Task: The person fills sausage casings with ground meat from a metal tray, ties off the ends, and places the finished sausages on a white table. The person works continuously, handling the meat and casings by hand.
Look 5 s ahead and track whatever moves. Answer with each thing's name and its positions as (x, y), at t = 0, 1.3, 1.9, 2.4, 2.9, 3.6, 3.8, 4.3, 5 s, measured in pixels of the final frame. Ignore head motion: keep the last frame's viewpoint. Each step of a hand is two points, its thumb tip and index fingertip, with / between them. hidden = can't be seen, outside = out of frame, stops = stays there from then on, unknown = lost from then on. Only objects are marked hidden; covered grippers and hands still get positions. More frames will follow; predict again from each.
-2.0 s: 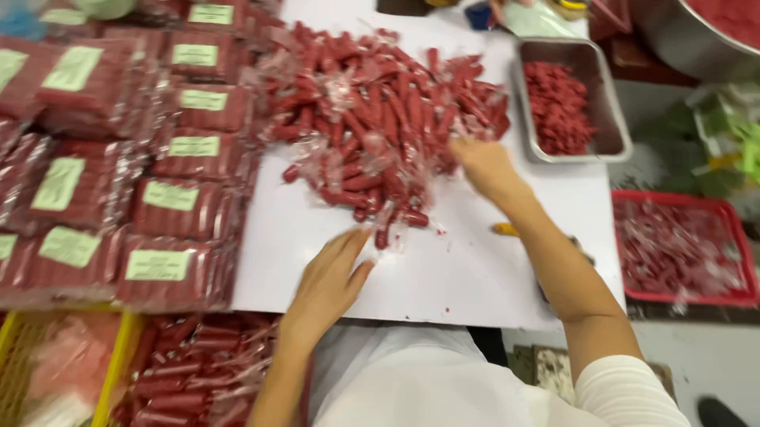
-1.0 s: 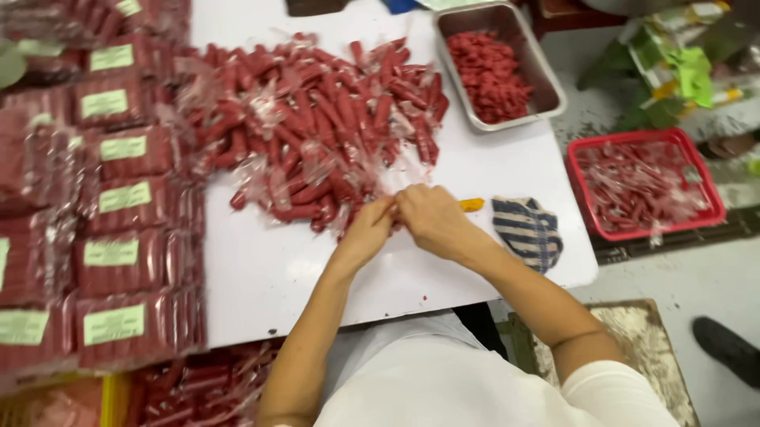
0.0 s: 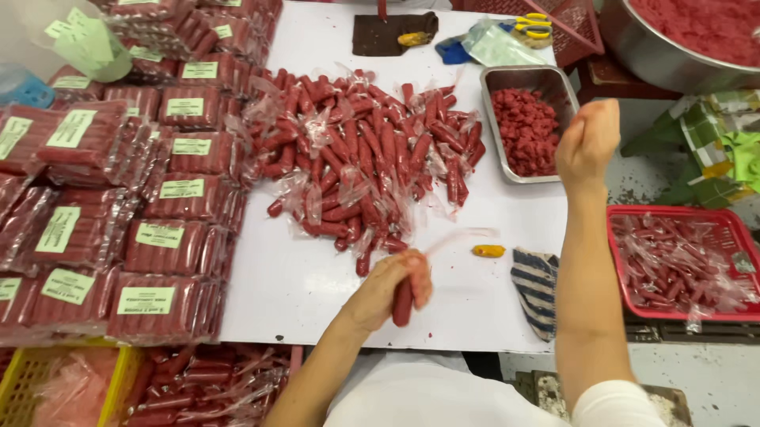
red sausage in clear casing: (403, 299) (419, 275) (412, 285) (389, 290) (425, 273) (379, 265) (408, 261) hidden hidden
left hand: (422, 259)/(420, 286) (421, 260)/(422, 253) (414, 267)/(411, 264) (387, 266)/(388, 269) (429, 276)/(422, 273) (375, 265)/(379, 262) (402, 259)/(404, 258) (262, 323)/(255, 326) (430, 264)/(431, 275)
right hand: (584, 117)/(573, 128) (435, 254)/(424, 255) (422, 268)/(420, 261) (400, 266)/(395, 264) (435, 255)/(430, 265) (391, 254)/(397, 234) (426, 241)/(418, 242) (330, 232)/(323, 220) (434, 258)/(428, 254)

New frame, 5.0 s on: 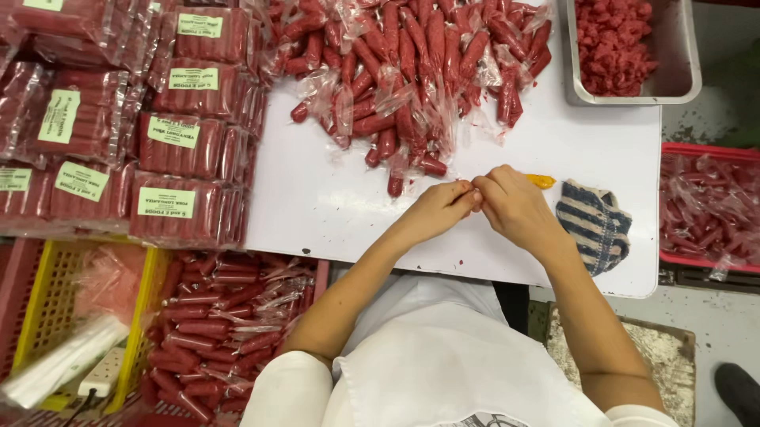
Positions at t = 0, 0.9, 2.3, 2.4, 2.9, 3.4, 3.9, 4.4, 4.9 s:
red sausage in clear casing: (474, 197) (453, 196) (495, 200) (495, 202) (403, 186) hidden hidden hidden hidden
red sausage in clear casing: hidden hidden hidden hidden hidden (453, 166) (454, 242) (434, 167) (545, 140)
left hand: (476, 197)/(473, 209) (459, 198)/(458, 189) (502, 194)/(507, 199) (508, 205)/(504, 202) (408, 171)/(416, 175) (465, 172)/(464, 134) (464, 200)/(474, 220) (434, 155)/(444, 153) (579, 101)/(569, 114)
right hand: (480, 191)/(475, 186) (462, 203)/(464, 201) (492, 193)/(492, 189) (498, 181)/(493, 184) (448, 106)/(454, 110) (470, 176)/(464, 165) (456, 135)/(465, 153) (438, 162)/(437, 149) (584, 97)/(596, 97)

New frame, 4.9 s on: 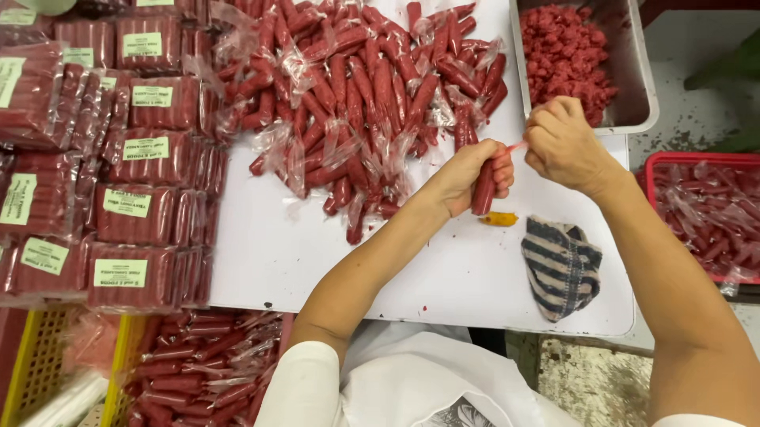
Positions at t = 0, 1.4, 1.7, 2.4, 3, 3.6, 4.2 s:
small yellow tool: (500, 218) (468, 230) (475, 231) (489, 231) stops
red sausage in clear casing: (483, 187) (435, 214) (461, 227) (391, 265) (429, 265) (398, 260) (429, 262)
left hand: (507, 151)/(498, 164) (421, 187)/(431, 188) (460, 234)/(462, 232) (397, 257)/(401, 246) (424, 265)/(423, 264) (389, 256)/(392, 261) (431, 262)/(437, 259)
right hand: (521, 141)/(533, 140) (468, 244)/(457, 228) (481, 245)/(473, 228) (409, 266)/(411, 270) (435, 257)/(431, 243) (404, 254)/(399, 251) (464, 217)/(462, 219)

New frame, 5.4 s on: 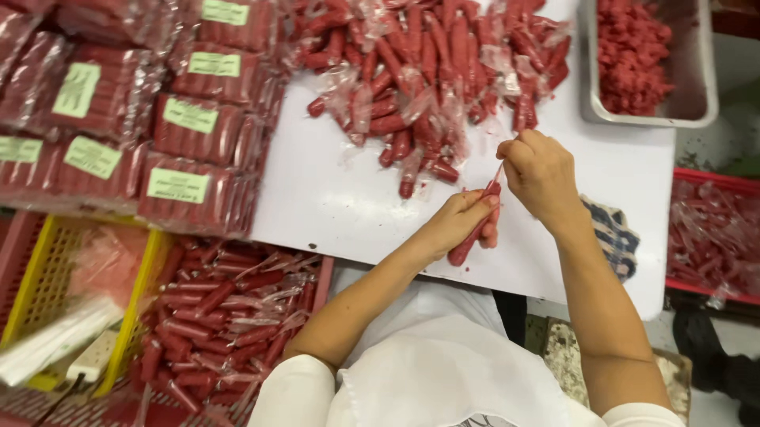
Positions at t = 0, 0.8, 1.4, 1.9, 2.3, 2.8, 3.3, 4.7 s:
red sausage in clear casing: (473, 229) (499, 204) (452, 220) (459, 213) (471, 192) (448, 206) (473, 212) hidden
left hand: (500, 198)/(500, 219) (519, 174)/(517, 188) (470, 191)/(468, 203) (450, 224)/(456, 222) (480, 188)/(478, 181) (454, 196)/(454, 190) (470, 205)/(471, 207) (421, 161)/(408, 121)
right hand: (510, 150)/(506, 157) (517, 182)/(527, 180) (655, 73)/(662, 67) (481, 214)/(475, 212) (488, 195)/(488, 193) (463, 196)/(455, 192) (481, 203)/(477, 195) (428, 161)/(434, 145)

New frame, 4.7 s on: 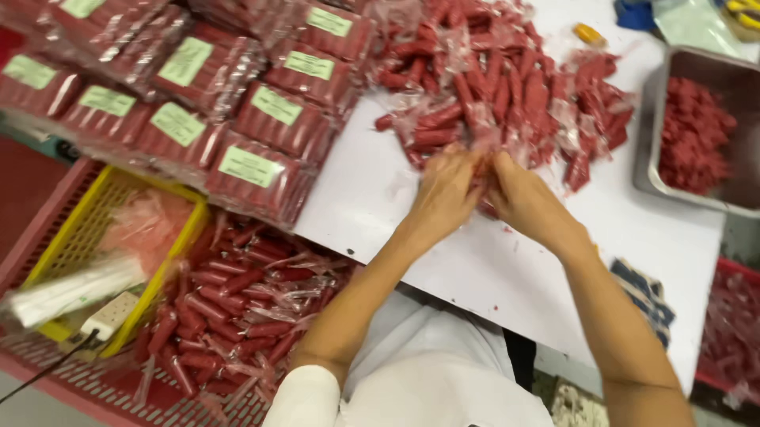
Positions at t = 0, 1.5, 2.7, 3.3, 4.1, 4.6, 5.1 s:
red sausage in clear casing: (482, 181) (618, 241) (516, 254) (498, 273) (523, 264) (406, 238) hidden
left hand: (482, 188)/(482, 147) (669, 214)/(652, 216) (516, 245)/(515, 241) (503, 252)/(502, 250) (549, 257)/(545, 255) (414, 230)/(421, 232) (502, 194)/(504, 177)
right hand: (487, 190)/(496, 175) (717, 194)/(713, 203) (532, 261)/(527, 258) (507, 252)/(505, 244) (546, 238)/(541, 245) (494, 122)/(495, 127) (524, 188)/(529, 191)

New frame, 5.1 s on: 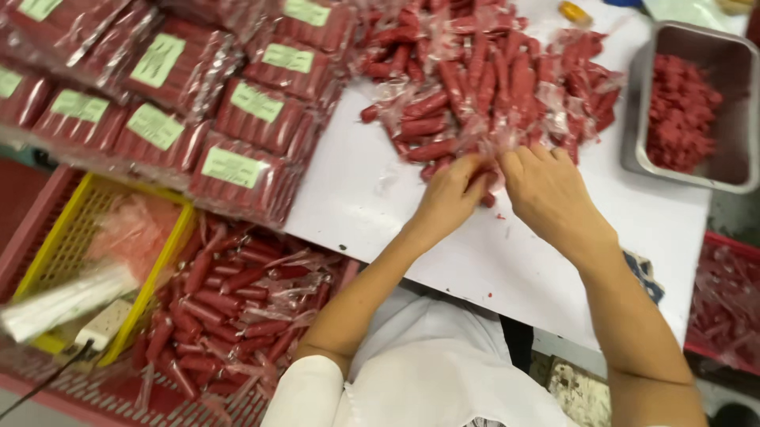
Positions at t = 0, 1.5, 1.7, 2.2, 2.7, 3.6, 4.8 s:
red sausage in clear casing: (487, 180) (612, 228) (575, 208) (480, 250) (488, 240) (489, 236) (526, 219)
left hand: (490, 179)/(491, 162) (660, 202)/(646, 208) (619, 178)/(616, 193) (470, 257)/(469, 260) (494, 231)/(498, 219) (499, 211)/(499, 212) (526, 216)/(532, 212)
right hand: (511, 172)/(517, 175) (697, 178)/(691, 178) (694, 137)/(701, 136) (496, 250)/(488, 245) (509, 228)/(495, 229) (502, 216)/(499, 209) (539, 225)/(542, 198)

